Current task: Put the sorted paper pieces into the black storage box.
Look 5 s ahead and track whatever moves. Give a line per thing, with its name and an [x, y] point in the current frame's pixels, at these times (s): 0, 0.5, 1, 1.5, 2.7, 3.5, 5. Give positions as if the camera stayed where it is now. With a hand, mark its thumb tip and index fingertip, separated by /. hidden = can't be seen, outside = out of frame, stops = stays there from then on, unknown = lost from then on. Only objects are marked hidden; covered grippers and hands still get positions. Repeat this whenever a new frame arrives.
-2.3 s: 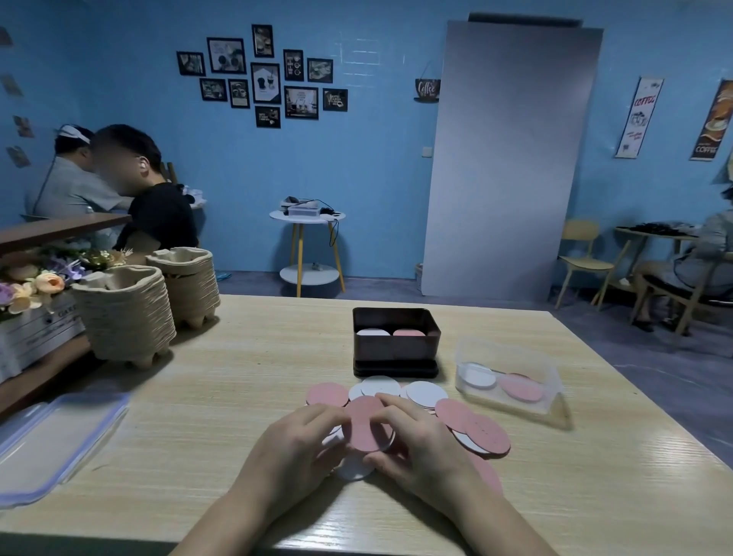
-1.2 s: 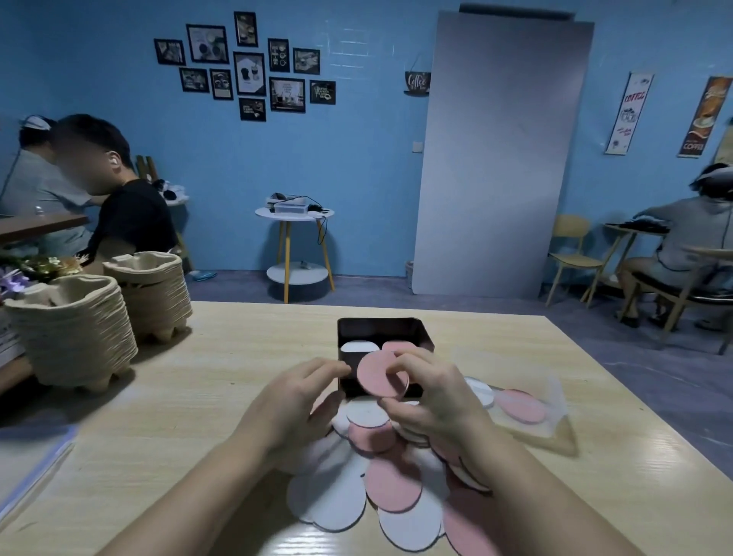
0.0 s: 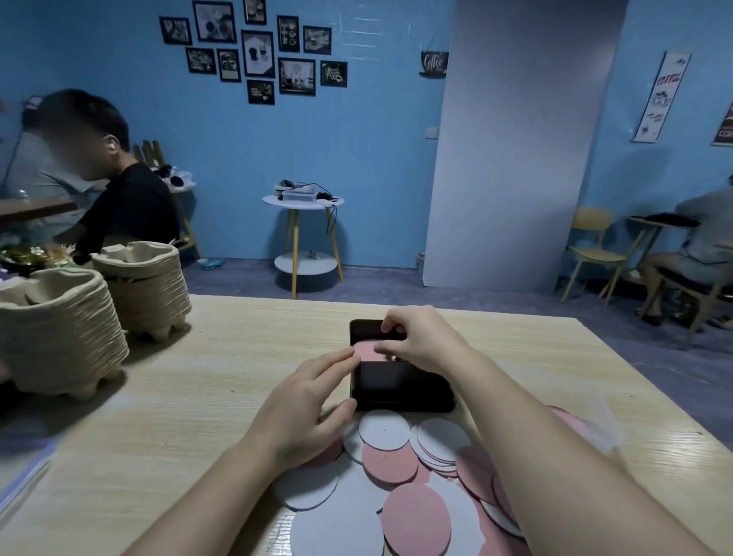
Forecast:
stack of pink and white paper discs: [416, 519] [416, 519] [413, 524] [416, 508] [403, 502] stops
white paper disc: [336, 533] [336, 533] [336, 533] [352, 533] hidden hidden hidden
left hand: [351, 399]/[362, 351] [349, 444]/[358, 422] [340, 506]/[341, 479] outside/[355, 502] outside/[389, 489] [371, 535]/[385, 501] outside/[353, 500]
right hand: [375, 348]/[386, 334] [417, 424]/[418, 428] [408, 529]/[420, 503] outside/[421, 506] [414, 550]/[426, 512] outside/[414, 510] outside/[416, 511]

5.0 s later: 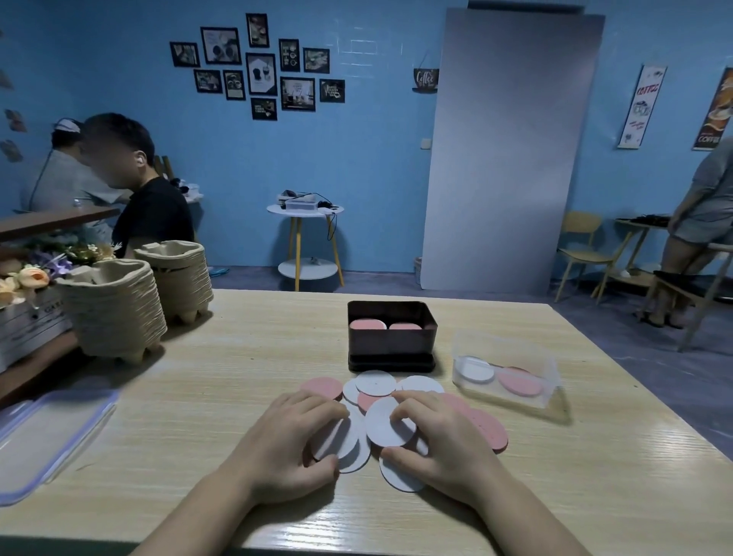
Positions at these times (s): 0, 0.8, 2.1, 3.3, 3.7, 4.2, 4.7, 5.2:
stack of pink and white paper discs: [389, 422] [392, 415] [390, 413] [379, 409] [381, 406] [370, 412] stops
pink paper disc: [322, 389] [322, 389] [322, 389] [334, 402] [338, 399] hidden hidden hidden
left hand: [335, 462]/[350, 418] [386, 446]/[387, 404] [372, 434]/[371, 420] [336, 417]/[334, 380] [340, 426]/[334, 386] [370, 436]/[364, 396] [352, 429]/[355, 416] [352, 433]/[356, 418]
right hand: [386, 454]/[397, 427] [387, 444]/[404, 428] [390, 447]/[404, 428] [375, 437]/[389, 417] [377, 437]/[392, 416] [369, 439]/[380, 416] [370, 440]/[385, 418] [369, 442]/[387, 423]

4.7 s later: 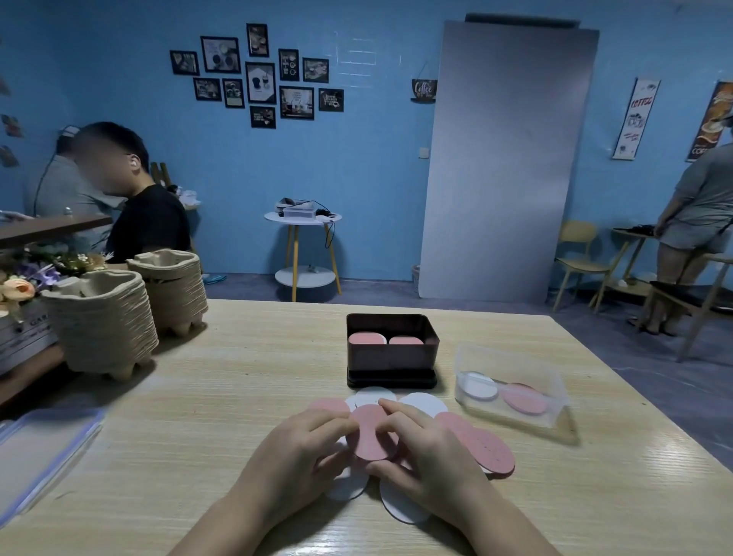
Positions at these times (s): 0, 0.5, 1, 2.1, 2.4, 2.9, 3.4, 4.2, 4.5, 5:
stack of pink and white paper discs: [371, 432] [373, 437] [380, 429] [389, 423] [369, 434] [374, 429] [378, 417] [412, 317] [409, 322] [408, 339]
left hand: [351, 453]/[354, 438] [351, 457]/[356, 441] [337, 431]/[337, 419] [348, 443]/[341, 417] [365, 465]/[362, 430] [349, 449]/[356, 434] [357, 446]/[363, 414] [371, 358]/[373, 340] stops
right hand: [371, 465]/[386, 441] [370, 467]/[388, 446] [374, 461]/[393, 438] [379, 452]/[401, 437] [372, 466]/[380, 440] [372, 463]/[385, 440] [375, 445]/[392, 430] [405, 334]/[422, 322] [404, 335]/[417, 325] [409, 331]/[415, 323]

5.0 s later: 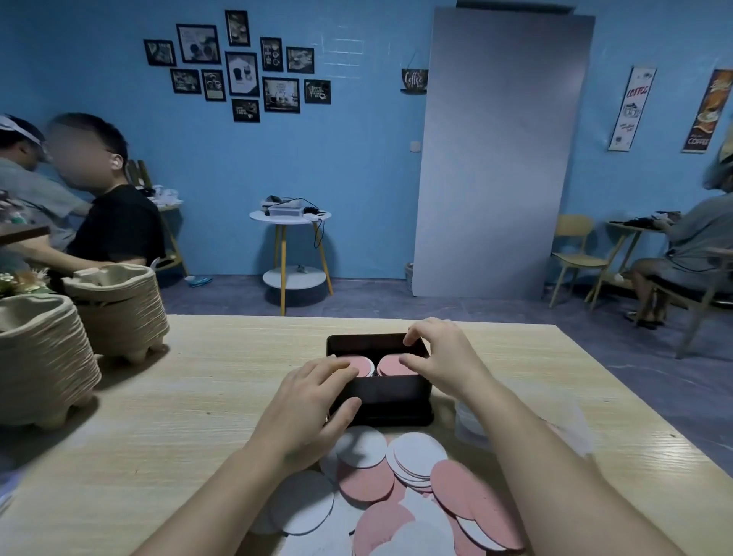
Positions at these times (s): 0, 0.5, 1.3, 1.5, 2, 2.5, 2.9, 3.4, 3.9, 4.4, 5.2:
stack of pink and white paper discs: [498, 516] [498, 516] [498, 516] [488, 504] [495, 492] [492, 492] [409, 488] [408, 485] [412, 483] [411, 490] [409, 490]
pink paper disc: [457, 487] [457, 487] [457, 487] [457, 487] [456, 492] [418, 484] hidden hidden hidden hidden hidden
left hand: [355, 399]/[357, 371] [356, 487]/[358, 487] [360, 521]/[361, 515] [365, 523]/[364, 512] [480, 520]/[465, 463] [428, 515]/[416, 462] [409, 530]/[392, 469] [397, 534]/[392, 460] [383, 509]/[394, 493] [392, 503]/[399, 492] [390, 500]/[395, 496]
right hand: [400, 358]/[407, 347] [448, 467]/[449, 471] [499, 551]/[494, 518] [487, 540]/[489, 504] [499, 525]/[504, 501] [496, 529]/[499, 496] [415, 527]/[413, 466] [418, 527]/[425, 498] [418, 525]/[434, 504] [415, 544]/[432, 514] [410, 533]/[422, 503]

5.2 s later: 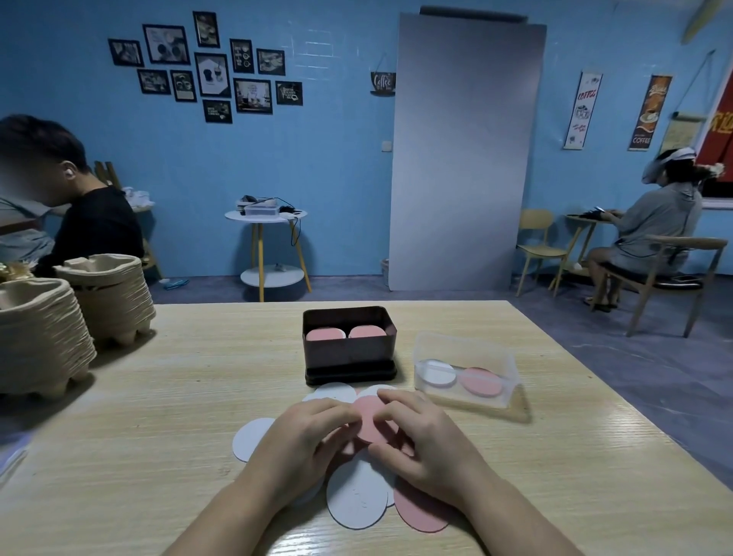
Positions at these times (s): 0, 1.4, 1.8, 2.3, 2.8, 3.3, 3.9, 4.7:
stack of pink and white paper discs: [372, 420] [404, 426] [403, 429] [403, 452] [369, 462] [374, 459] [410, 457] [409, 443]
white paper disc: [357, 495] [357, 495] [357, 492] [349, 480] hidden hidden hidden hidden
white paper disc: hidden hidden hidden hidden hidden hidden [372, 478] [357, 445]
left hand: [355, 423]/[360, 422] [348, 441]/[355, 428] [360, 511]/[363, 461] [353, 521]/[342, 461] [378, 501]/[365, 433] [344, 490]/[348, 463] [372, 506]/[371, 443] [348, 480]/[341, 439]
right hand: [371, 444]/[382, 426] [408, 454]/[412, 432] [401, 461]/[413, 441] [400, 487]/[410, 463] [369, 498]/[370, 449] [373, 503]/[385, 470] [407, 496]/[418, 465] [400, 478]/[414, 453]

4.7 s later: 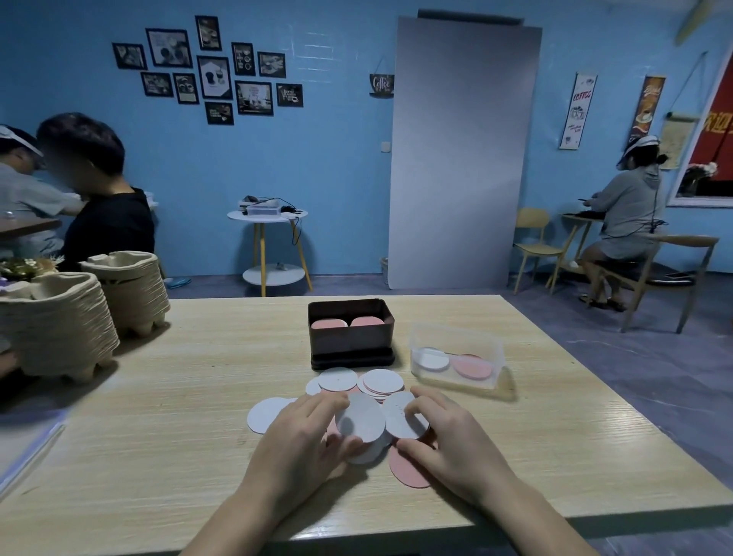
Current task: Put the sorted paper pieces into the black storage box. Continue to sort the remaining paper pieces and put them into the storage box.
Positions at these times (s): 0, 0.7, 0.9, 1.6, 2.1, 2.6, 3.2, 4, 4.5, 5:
stack of pink and white paper discs: [405, 415] [370, 419] [369, 421] [369, 417] [366, 426] [367, 427] [376, 424] [365, 422] [362, 420] [334, 406]
white paper disc: hidden hidden hidden [299, 450] [311, 455] [317, 459] [346, 425] hidden hidden hidden
left hand: [352, 447]/[345, 411] [355, 445]/[353, 425] [355, 444]/[352, 426] [304, 480]/[302, 423] [307, 470]/[319, 452] [321, 480]/[320, 426] [346, 452]/[340, 410] [354, 451]/[347, 425] [340, 444]/[349, 417] [291, 422]/[289, 396]
right hand: [397, 445]/[410, 423] [365, 452]/[378, 426] [363, 455]/[372, 425] [362, 453]/[376, 428] [362, 460]/[376, 431] [362, 461]/[378, 434] [363, 453]/[367, 411] [364, 456]/[372, 424] [360, 454]/[371, 427] [331, 435]/[346, 411]

